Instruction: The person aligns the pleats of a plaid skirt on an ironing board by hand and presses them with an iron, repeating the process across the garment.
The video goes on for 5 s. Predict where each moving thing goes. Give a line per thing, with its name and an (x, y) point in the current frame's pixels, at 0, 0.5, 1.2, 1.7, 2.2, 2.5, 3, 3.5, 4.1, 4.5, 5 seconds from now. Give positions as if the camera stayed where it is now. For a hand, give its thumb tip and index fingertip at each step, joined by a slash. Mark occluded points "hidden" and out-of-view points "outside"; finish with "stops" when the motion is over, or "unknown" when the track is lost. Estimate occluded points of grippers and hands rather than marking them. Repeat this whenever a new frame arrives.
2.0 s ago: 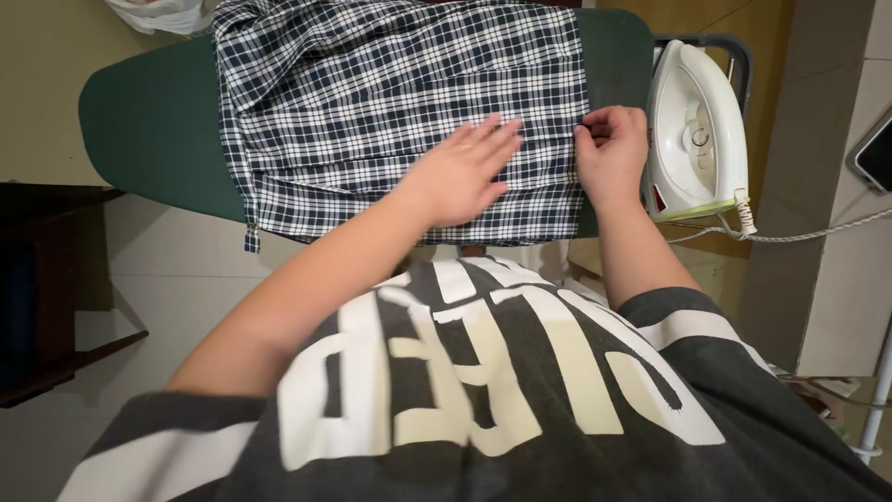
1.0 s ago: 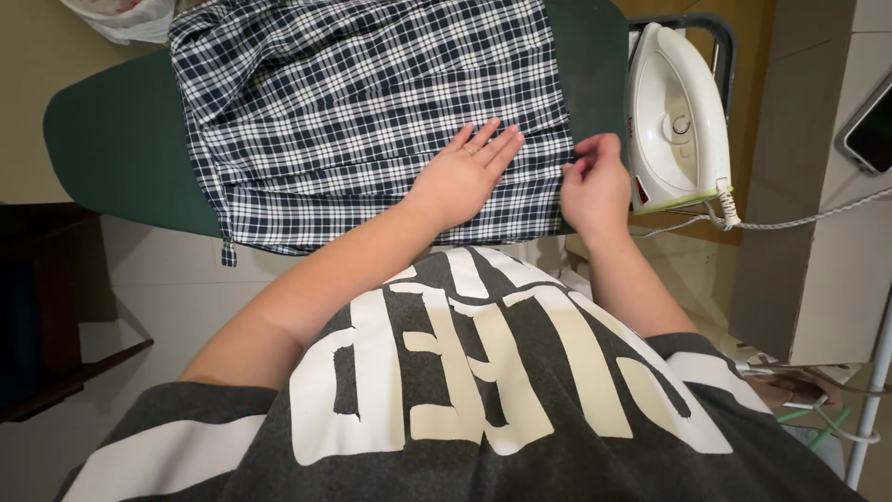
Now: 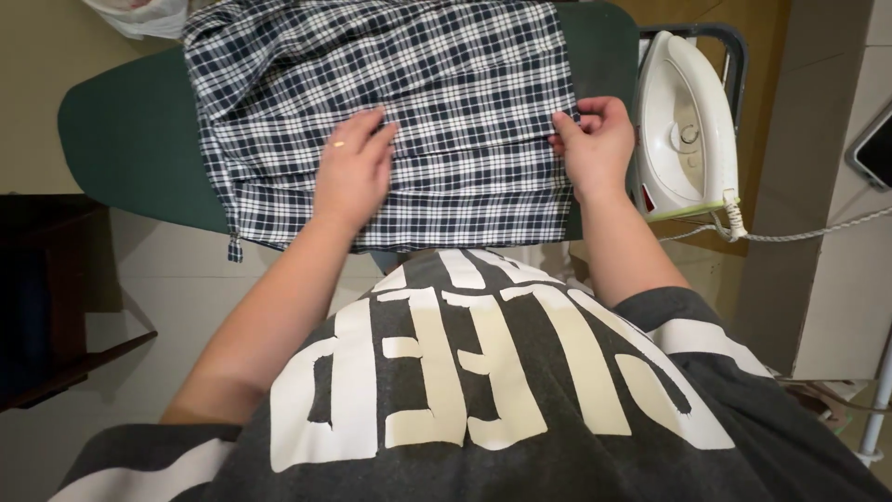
left hand: (387, 150)/(392, 125) (217, 136)/(200, 136) (421, 154)/(433, 116) (501, 185)/(521, 134) (501, 184)/(521, 135) (500, 181)/(519, 134) (502, 181)/(520, 133) (510, 180)/(517, 136) (249, 159)/(236, 137) (228, 158)/(213, 161) (229, 184)/(197, 152)
right hand: (558, 115)/(578, 106) (567, 120)/(580, 112) (559, 131)/(571, 115) (571, 159)/(591, 140) (561, 203)/(583, 180) (558, 203)/(579, 183) (565, 190)/(579, 172) (568, 113)/(578, 117) (555, 131)/(553, 120) stops

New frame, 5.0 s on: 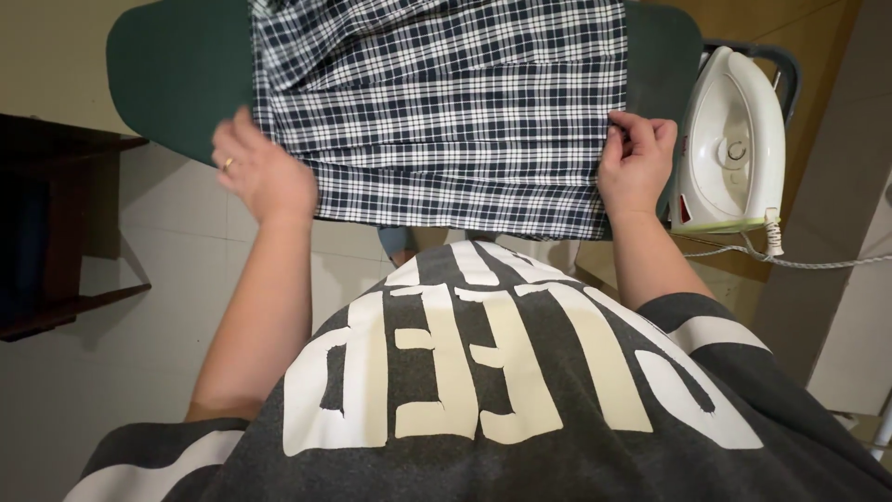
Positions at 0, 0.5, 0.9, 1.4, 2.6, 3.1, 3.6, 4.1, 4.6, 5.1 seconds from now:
navy and white plaid skirt: (443, 103) (439, 100) (432, 104) (429, 96) (434, 98) (434, 98) (434, 98) (434, 98) (428, 86) (432, 82)
white clothes iron: (732, 145) (732, 145) (732, 145) (732, 145) (681, 122) (672, 135) (678, 145) (677, 138) (651, 126) (648, 107)
left hand: (277, 148)/(249, 111) (468, 178)/(452, 113) (569, 193)/(579, 134) (585, 202)/(592, 129) (588, 201)/(597, 130) (590, 202)/(596, 131) (584, 202)/(593, 143) (261, 87)/(235, 73) (259, 78)/(247, 96) (256, 96)/(250, 112)
right hand: (615, 130)/(615, 119) (612, 126)/(613, 114) (606, 127)/(626, 106) (599, 128)/(625, 100) (692, 95)/(726, 92) (666, 115)/(703, 102) (665, 133)/(697, 106) (662, 95)/(686, 115) (639, 77)/(660, 100) (617, 79)/(639, 94)

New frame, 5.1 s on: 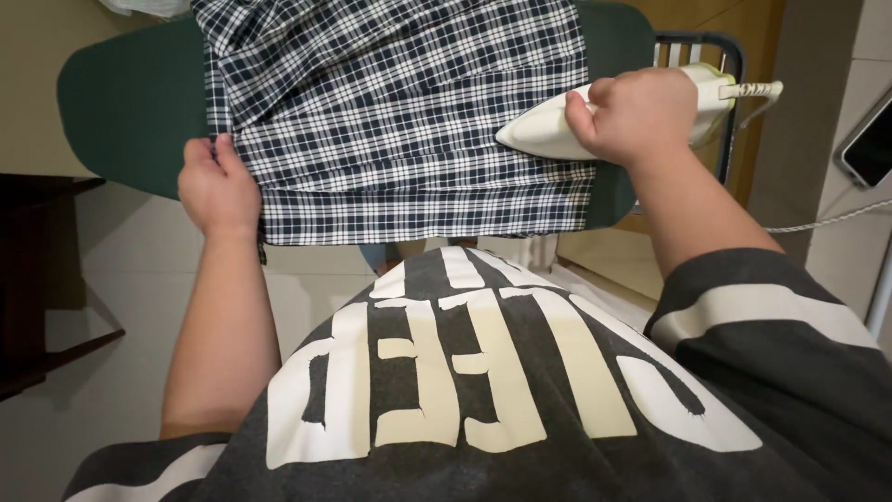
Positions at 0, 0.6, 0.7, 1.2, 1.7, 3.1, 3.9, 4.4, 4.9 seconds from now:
navy and white plaid skirt: (397, 114) (399, 115) (400, 113) (402, 117) (407, 120) (409, 125) (407, 130) stops
white clothes iron: (613, 117) (602, 118) (602, 118) (611, 118) (598, 123) (592, 132) (610, 136) (574, 137) (545, 138)
left hand: (225, 137)/(220, 152) (232, 141)/(222, 154) (232, 140)/(220, 152) (235, 138)/(224, 151) (239, 139)/(227, 151) (246, 130)/(236, 142) (251, 134)/(241, 144) stops
right hand: (581, 92)/(604, 105) (565, 95)/(592, 110) (567, 94)/(592, 104) (569, 104)/(600, 110) (567, 87)/(594, 104) (559, 104)/(586, 120) (587, 100)/(612, 116) (540, 108)/(566, 118) (504, 109)/(535, 122)

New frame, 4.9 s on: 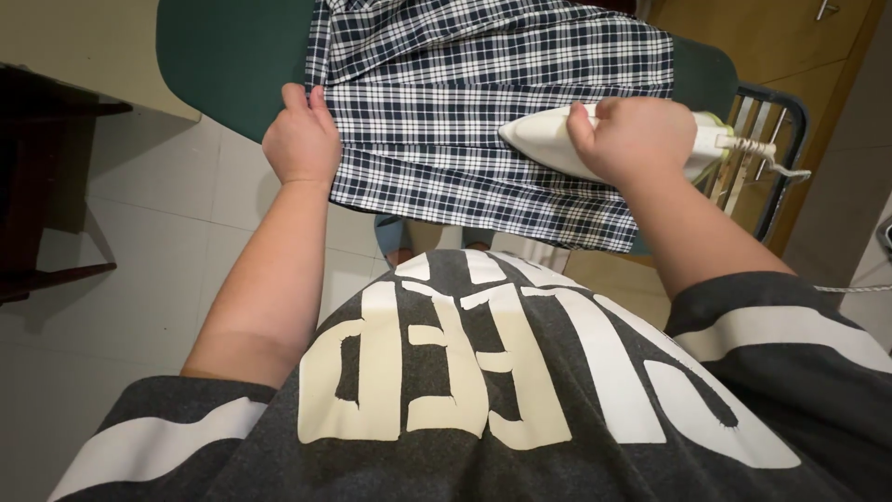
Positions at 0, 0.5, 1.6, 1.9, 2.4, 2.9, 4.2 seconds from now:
white clothes iron: (610, 144) (566, 141) (503, 137) (495, 142) (462, 144) (440, 142) (470, 140)
right hand: (579, 107)/(603, 126) (527, 107)/(555, 126) (465, 97)/(496, 117) (449, 109)/(486, 130) (413, 107)/(453, 131) (392, 108)/(432, 133) (421, 110)/(461, 131)

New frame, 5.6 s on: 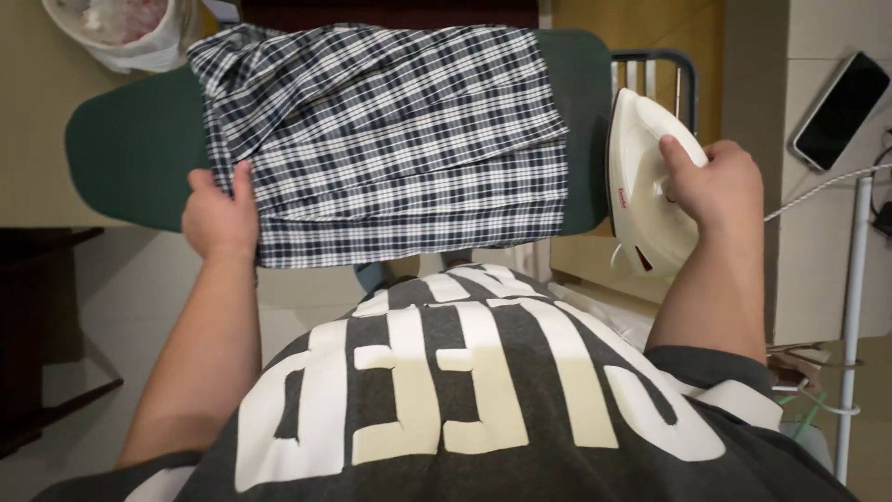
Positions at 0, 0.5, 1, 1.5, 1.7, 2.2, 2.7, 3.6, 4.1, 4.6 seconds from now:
navy and white plaid skirt: (386, 146) (394, 155) (396, 154) (392, 155) (413, 157) (397, 159) (399, 160) (398, 168) (396, 171) (398, 162)
white clothes iron: (658, 181) (681, 146) (663, 173) stops
left hand: (244, 165)/(211, 181) (253, 180)/(220, 196) (249, 185)/(228, 183) (243, 190)/(240, 188) (266, 218)/(259, 225) (238, 205)/(232, 205) (240, 205)/(234, 204) (284, 194)/(279, 172) (310, 210)/(299, 203) (301, 200)/(289, 198)
right hand: (668, 144)/(696, 164) (672, 129)/(707, 129) (619, 120)/(639, 111) (572, 138)/(570, 138) (598, 197)/(599, 193) (560, 202)/(565, 174) (562, 192)/(567, 186) (560, 173)/(561, 172) (557, 187)/(560, 174) (564, 187)/(567, 183)

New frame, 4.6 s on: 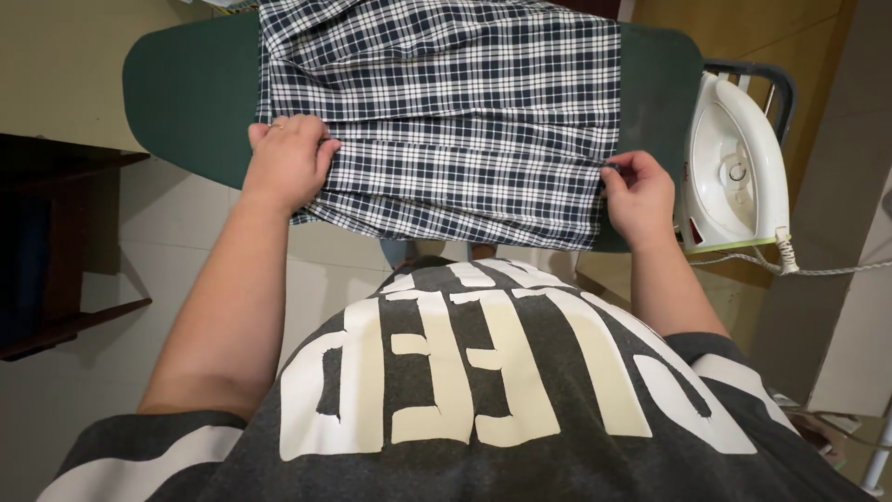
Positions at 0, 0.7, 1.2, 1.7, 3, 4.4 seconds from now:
navy and white plaid skirt: (439, 119) (427, 112) (421, 108) (420, 111) (413, 104) (397, 103)
white clothes iron: (734, 165) (734, 165) (734, 165) (734, 165) (734, 165) (669, 163)
left hand: (335, 144)/(323, 140) (490, 171)/(484, 154) (484, 171)/(489, 161) (493, 160)/(485, 154) (551, 222)/(573, 164) (557, 204)/(565, 159)
right hand: (604, 170)/(609, 166) (603, 171)/(611, 162) (576, 185)/(582, 170) (587, 173)/(596, 160) (588, 158)/(607, 137) (665, 159)/(697, 148)

